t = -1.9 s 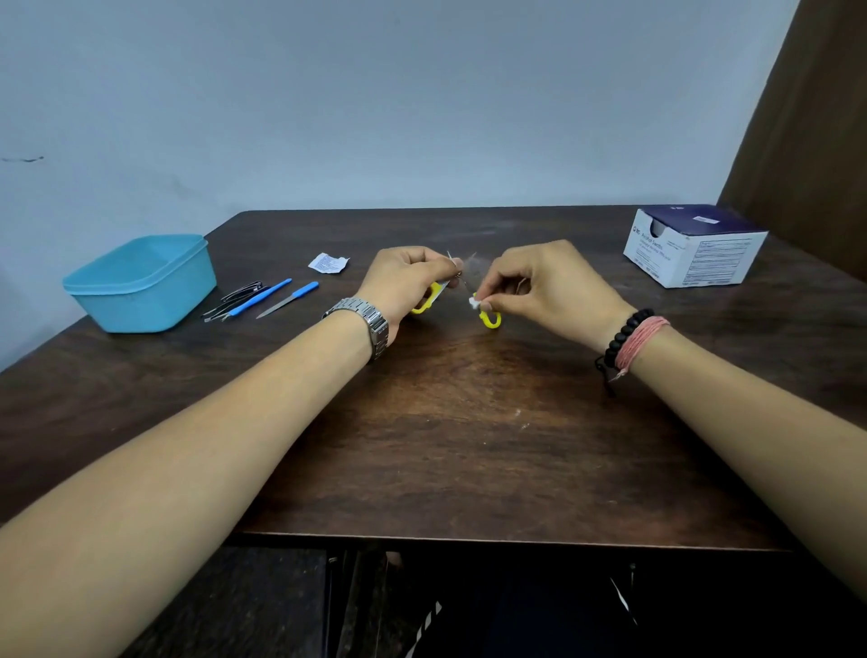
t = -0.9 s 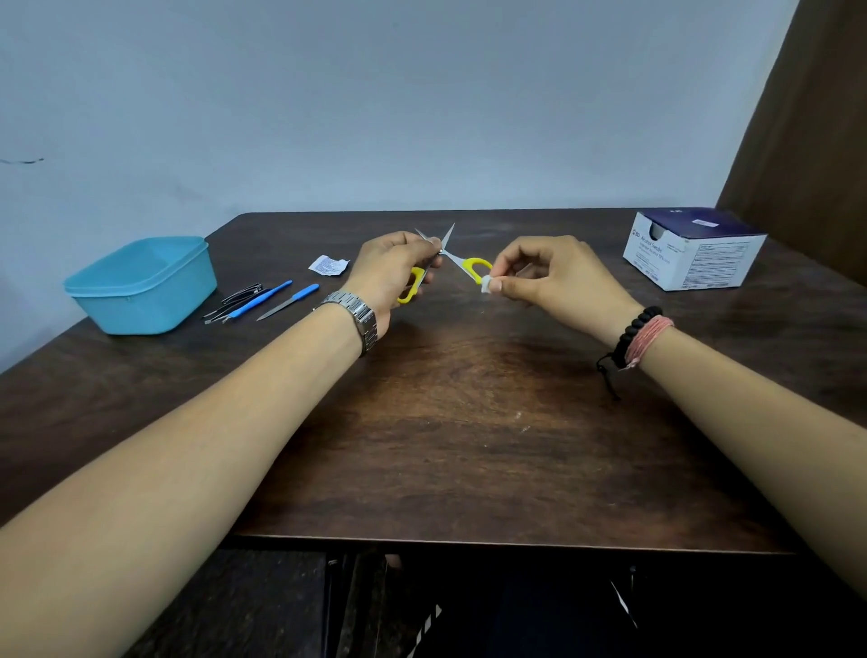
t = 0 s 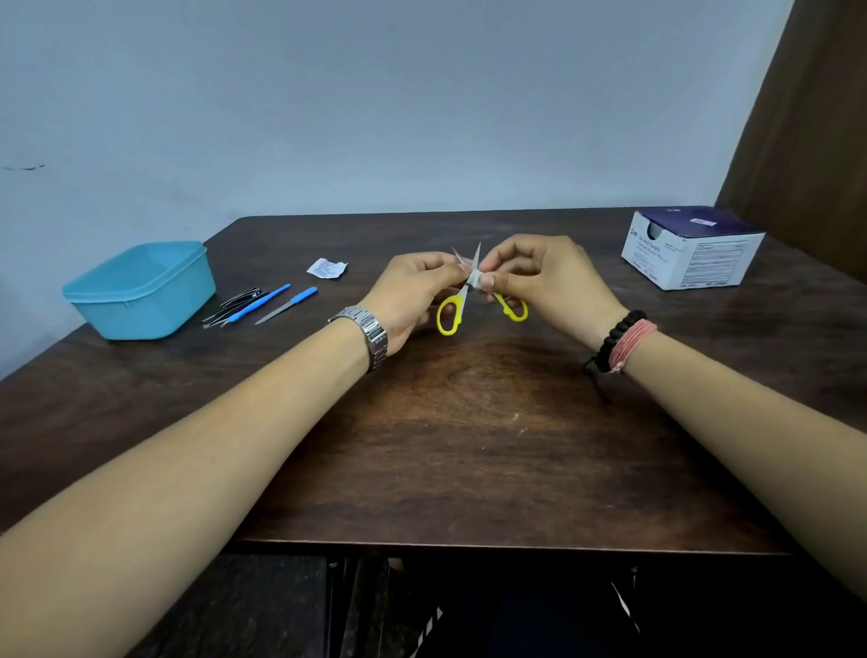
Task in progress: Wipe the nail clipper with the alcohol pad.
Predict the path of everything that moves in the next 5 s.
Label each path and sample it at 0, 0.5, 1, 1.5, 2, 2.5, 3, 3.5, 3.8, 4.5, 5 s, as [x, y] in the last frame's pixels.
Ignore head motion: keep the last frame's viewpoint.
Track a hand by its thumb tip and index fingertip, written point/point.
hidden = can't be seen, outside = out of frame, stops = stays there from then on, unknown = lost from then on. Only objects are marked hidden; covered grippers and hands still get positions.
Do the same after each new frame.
yellow-handled scissors: [474, 284] [305, 213] [93, 274] hidden hidden hidden hidden hidden hidden hidden hidden
small white alcohol pad: [475, 279] [482, 267] [479, 274] [474, 283] [481, 283] [476, 275] [474, 287] [468, 297] [464, 304] [477, 304] [480, 306]
blue cuticle pusher: [256, 304] [256, 304] [256, 304] [256, 304] [256, 304] [289, 285] [452, 287] [463, 293] [459, 281] [457, 271] [452, 269]
left hand: [470, 267]/[480, 274] [281, 187]/[287, 183] [109, 228]/[123, 219] [162, 262]/[176, 253] [285, 277]/[286, 270] [312, 246]/[303, 253] [438, 253]/[449, 257] [448, 256]/[455, 257] [448, 247]/[444, 249] [442, 243]/[442, 242] [430, 238]/[430, 241]
right hand: [481, 278]/[486, 275] [487, 266]/[491, 270] [481, 272]/[486, 276] [473, 282]/[481, 282] [489, 270]/[465, 271] [485, 277]/[471, 261] [484, 289]/[479, 278] [473, 298]/[467, 294] [469, 298]/[463, 301] [471, 297]/[468, 302] [474, 304]/[473, 303]

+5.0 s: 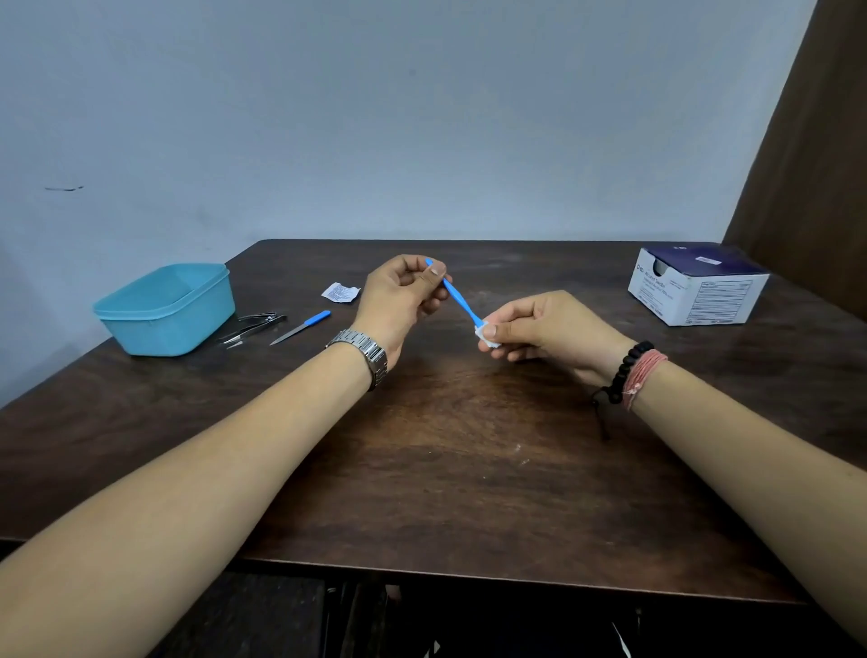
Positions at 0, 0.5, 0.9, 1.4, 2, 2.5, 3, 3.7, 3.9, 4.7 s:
small white alcohol pad: [486, 335] [493, 318] [483, 336] [486, 329] [496, 297] [523, 271] [513, 278] [515, 277] [518, 275] [526, 266]
blue cuticle pusher: [461, 300] [470, 307] [466, 304] [485, 323] [497, 285] [513, 302] [509, 296] stops
left hand: [440, 268]/[440, 271] [453, 273]/[449, 277] [454, 275]/[450, 276] [475, 286]/[477, 282] [504, 322]/[501, 302] [508, 340]/[504, 332] [496, 331]/[502, 329] [483, 322]/[500, 329] stops
right hand: [481, 333]/[480, 332] [492, 317]/[486, 316] [479, 329]/[473, 334] [482, 324]/[475, 326] [497, 294]/[491, 289] [522, 268]/[519, 259] [516, 276]/[508, 272] [518, 275]/[510, 271] [519, 273]/[515, 269] [526, 263]/[522, 258]

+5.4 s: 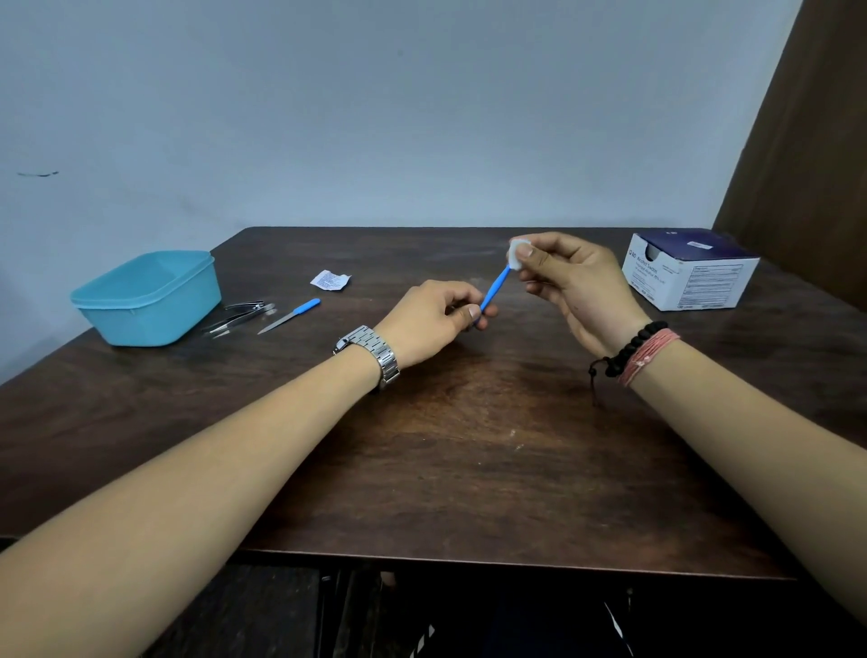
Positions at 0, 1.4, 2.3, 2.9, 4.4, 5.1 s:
small white alcohol pad: [518, 254] [504, 266] [498, 274] [495, 270] [485, 295] [481, 303]
blue cuticle pusher: [499, 281] [495, 285] [501, 267] [503, 247] [466, 277] [462, 275]
left hand: [475, 306]/[495, 312] [477, 310]/[492, 317] [480, 298]/[493, 310] [487, 293]/[495, 315] [459, 262]/[469, 242] [454, 260]/[461, 248]
right hand: [519, 248]/[514, 243] [506, 263]/[497, 259] [498, 269]/[489, 266] [494, 273]/[483, 263] [485, 293]/[470, 293] [478, 301]/[467, 315]

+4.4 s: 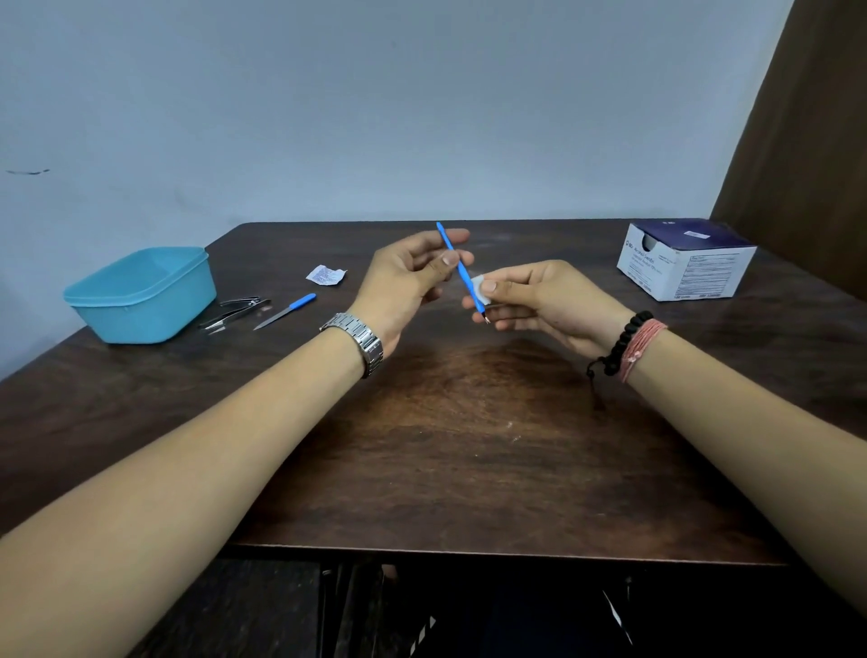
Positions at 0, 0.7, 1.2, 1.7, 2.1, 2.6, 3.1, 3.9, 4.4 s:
small white alcohol pad: [481, 288] [477, 296] [486, 291] [472, 304] [472, 310] [477, 291] [479, 282] [517, 244] [522, 237]
blue cuticle pusher: [462, 270] [458, 267] [444, 261] [468, 283] [447, 267] [467, 284] [480, 271] [504, 272] [502, 270]
left hand: [454, 254]/[465, 234] [449, 253]/[457, 240] [428, 246]/[439, 231] [465, 262]/[472, 253] [440, 237]/[438, 244] [468, 264]/[470, 257] [476, 260]/[488, 254] [484, 310]/[483, 308] [478, 309]/[476, 305]
right hand: [481, 285]/[466, 286] [475, 294]/[463, 308] [485, 287]/[473, 295] [472, 300]/[458, 314] [467, 308]/[461, 323] [475, 287]/[461, 296] [474, 287]/[464, 291] [510, 241]/[499, 248] [518, 235]/[502, 234]

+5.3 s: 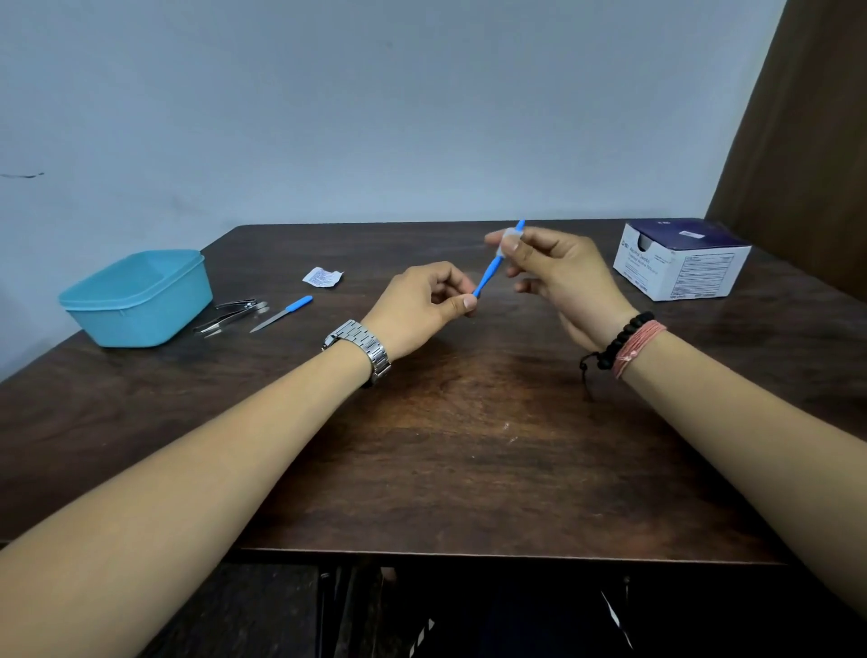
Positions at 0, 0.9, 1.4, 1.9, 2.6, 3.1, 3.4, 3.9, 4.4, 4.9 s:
small white alcohol pad: [509, 241] [516, 234] [507, 242] [511, 239] [520, 230] [489, 260] [479, 282] [468, 303] stops
blue cuticle pusher: [496, 263] [495, 264] [494, 261] [495, 264] [496, 268] [496, 248] [480, 273] [449, 265] [447, 260] [262, 200]
left hand: [474, 299]/[473, 297] [471, 300]/[470, 297] [469, 296]/[468, 295] [474, 300]/[472, 298] [471, 304]/[468, 300] [478, 289]/[466, 274] [465, 262]/[479, 250] [446, 242]/[449, 242] [439, 237]/[442, 239] [267, 168]/[264, 170]
right hand: [505, 241]/[492, 242] [511, 232]/[498, 235] [505, 241]/[489, 242] [507, 238]/[493, 242] [516, 231]/[498, 230] [485, 264]/[469, 263] [473, 283]/[459, 290] [462, 306]/[453, 319] [465, 302]/[457, 316] [462, 303]/[450, 294]

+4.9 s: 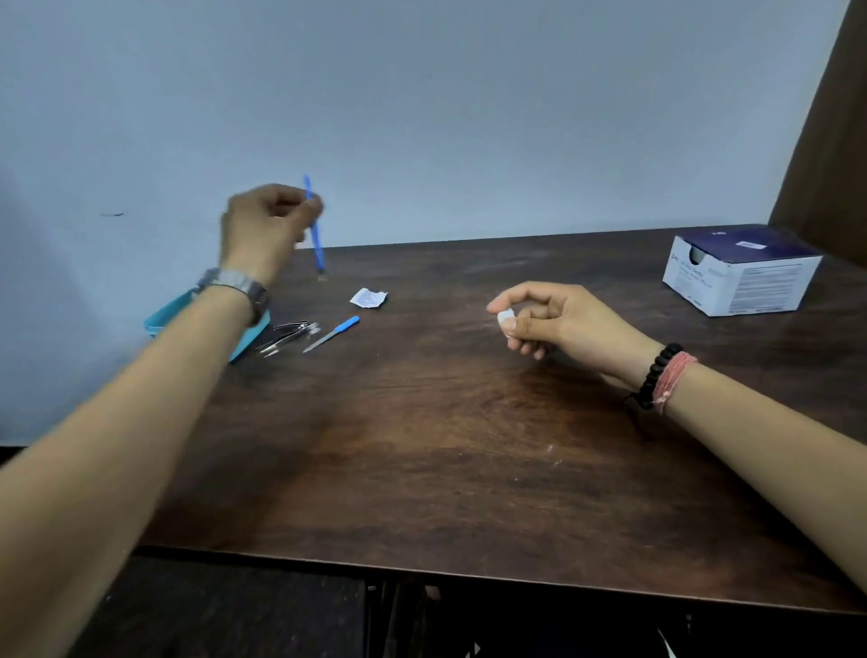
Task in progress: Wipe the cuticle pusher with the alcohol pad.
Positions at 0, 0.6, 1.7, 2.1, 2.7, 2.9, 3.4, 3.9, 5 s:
metal tweezers: [282, 341] [282, 341] [416, 297] [487, 315] [496, 316] stops
left hand: [319, 201]/[317, 203] [246, 278]/[241, 275] [409, 293]/[420, 295] [484, 307]/[491, 309] [495, 307]/[500, 302] stops
right hand: [502, 323]/[491, 313] [503, 325]/[490, 328] [505, 310]/[497, 323] [506, 322]/[503, 326] [504, 328]/[514, 314] [508, 325]/[506, 320] [514, 309]/[503, 311] [515, 314]/[512, 318] [513, 310]/[511, 306]

